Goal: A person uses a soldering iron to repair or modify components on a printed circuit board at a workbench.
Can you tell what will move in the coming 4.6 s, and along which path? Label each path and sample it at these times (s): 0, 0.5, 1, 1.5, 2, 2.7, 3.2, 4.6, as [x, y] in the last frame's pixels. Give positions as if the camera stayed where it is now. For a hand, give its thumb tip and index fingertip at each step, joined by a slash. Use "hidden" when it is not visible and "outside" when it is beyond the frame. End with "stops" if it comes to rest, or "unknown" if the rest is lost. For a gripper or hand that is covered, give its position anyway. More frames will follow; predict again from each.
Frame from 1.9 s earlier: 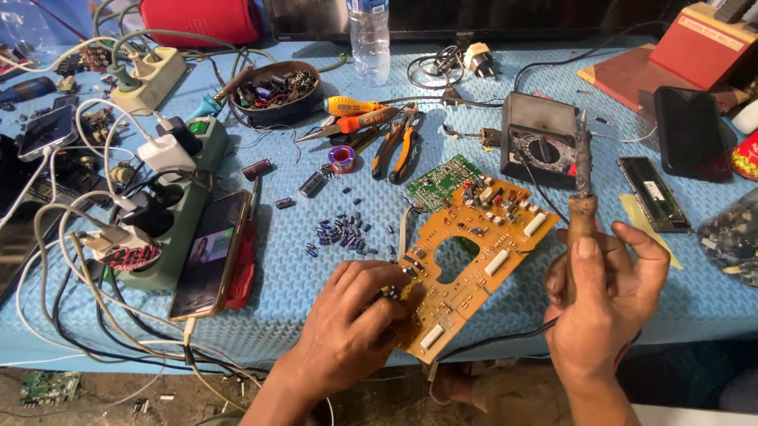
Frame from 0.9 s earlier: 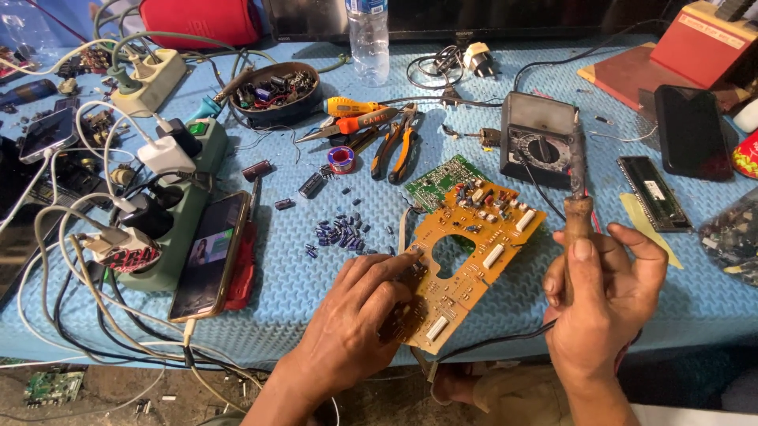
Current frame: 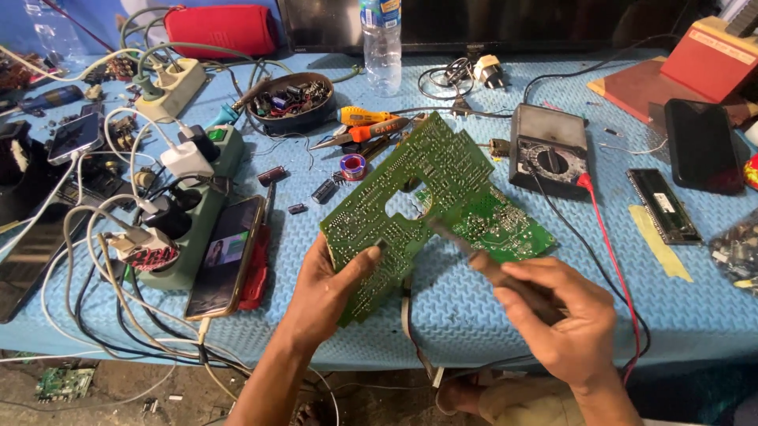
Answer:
wooden-handled soldering iron: [488, 267] [475, 277] [474, 277] stops
right hand: [500, 293]/[507, 271] [484, 299]/[490, 279] [481, 297]/[486, 278] stops

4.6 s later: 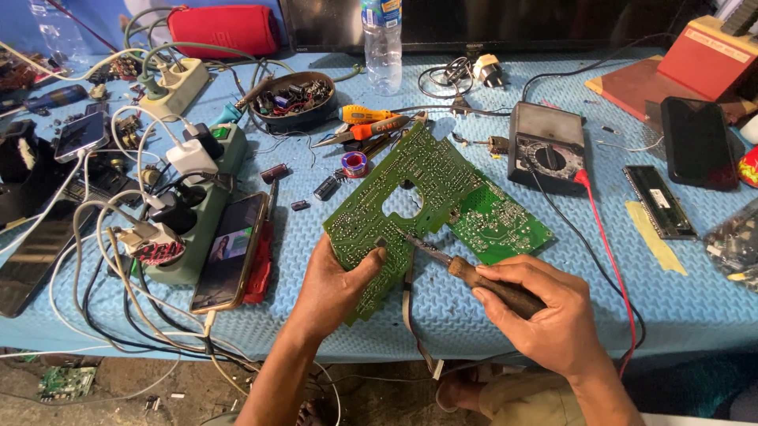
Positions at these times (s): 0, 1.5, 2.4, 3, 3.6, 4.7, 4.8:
orange and green circuit board with cutout: [399, 215] [400, 214] [392, 210] [384, 209] [383, 209] [384, 206] [385, 203]
wooden-handled soldering iron: [469, 273] [470, 274] [462, 268] [449, 268] [445, 269] [450, 269] [485, 261]
left hand: [383, 247]/[377, 223] [381, 248]/[374, 224] [380, 243]/[372, 218] [381, 240]/[369, 215] [380, 241]/[371, 214] [377, 240]/[367, 210] [377, 244]/[364, 211]
right hand: [477, 293]/[482, 274] [480, 293]/[483, 274] [471, 288]/[475, 268] [458, 288]/[462, 272] [454, 287]/[456, 273] [460, 292]/[465, 275] [494, 289]/[504, 267]

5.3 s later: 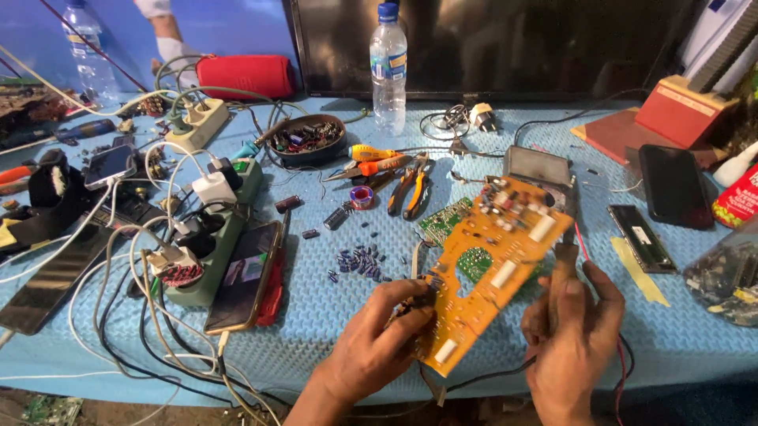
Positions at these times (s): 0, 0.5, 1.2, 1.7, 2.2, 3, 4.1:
orange and green circuit board with cutout: [490, 272] [506, 293] [461, 260] [405, 236] [409, 231] [400, 232] [402, 237]
wooden-handled soldering iron: [565, 263] [570, 311] [550, 267] [482, 296] [480, 306] [474, 304] [469, 305]
left hand: [427, 329]/[423, 311] [436, 338]/[443, 325] [420, 322]/[414, 303] [388, 283]/[381, 258] [386, 278]/[376, 251] [385, 267]/[366, 232] [386, 273]/[374, 247]
right hand: [576, 287]/[587, 269] [565, 293]/[577, 272] [557, 292]/[574, 278] [492, 326]/[498, 303] [488, 331]/[497, 307] [481, 331]/[489, 307] [479, 329]/[485, 304]

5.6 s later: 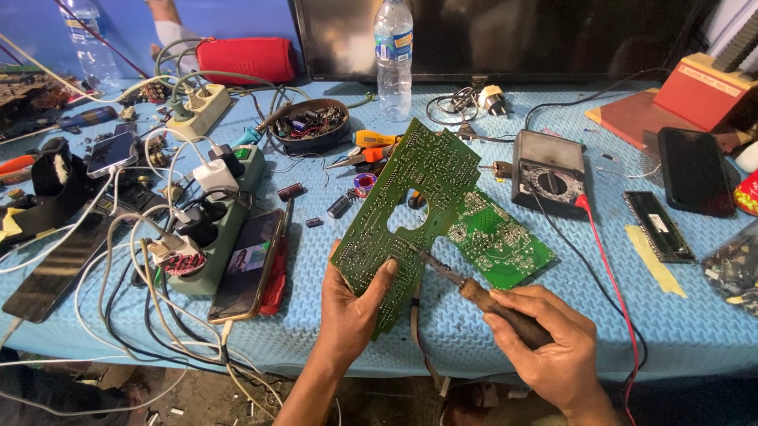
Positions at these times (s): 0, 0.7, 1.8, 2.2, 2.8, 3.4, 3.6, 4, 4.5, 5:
orange and green circuit board with cutout: [406, 225] [404, 227] [390, 223] [390, 218] [387, 212] [395, 216] [395, 215] [414, 208] [497, 263] [505, 263]
wooden-handled soldering iron: [477, 295] [476, 294] [474, 292] [474, 291] [476, 292] [476, 292] [477, 293] [524, 272] [573, 259] [576, 272]
left hand: [390, 264]/[377, 237] [390, 264]/[379, 232] [379, 251]/[368, 218] [377, 248]/[367, 217] [374, 248]/[359, 218] [378, 250]/[364, 221] [378, 251]/[362, 222] [397, 266]/[390, 256] [444, 309]/[439, 314] [445, 314]/[447, 308]
right hand: [489, 319]/[496, 297] [486, 317]/[492, 295] [484, 315]/[490, 295] [484, 317]/[490, 294] [486, 317]/[494, 296] [487, 319]/[494, 296] [489, 319]/[496, 296] [533, 297]/[539, 277] [576, 287]/[587, 272] [579, 287]/[588, 270]

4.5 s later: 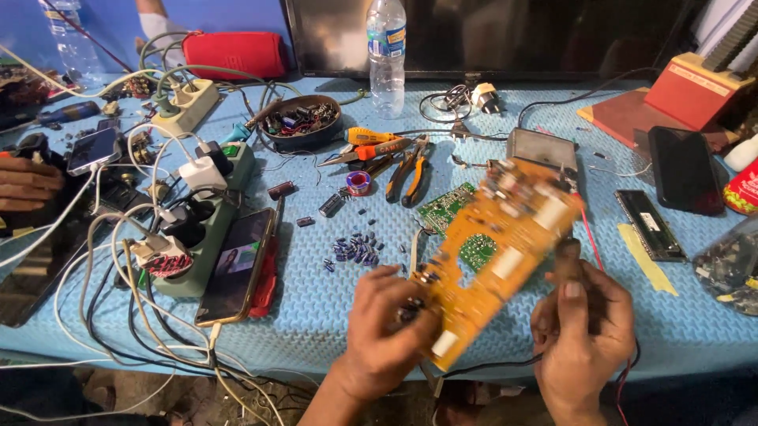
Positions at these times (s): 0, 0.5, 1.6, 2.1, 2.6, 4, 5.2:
orange and green circuit board with cutout: [493, 263] [501, 263] [402, 211] stops
wooden-handled soldering iron: [568, 258] [571, 271] [477, 290] [469, 292] stops
left hand: [438, 310]/[433, 315] [440, 315]/[442, 309] [368, 251]/[363, 221] [375, 255]/[370, 224] stops
right hand: [571, 287]/[582, 272] [574, 286]/[583, 269] [487, 315]/[496, 293] [479, 317]/[486, 293] stops

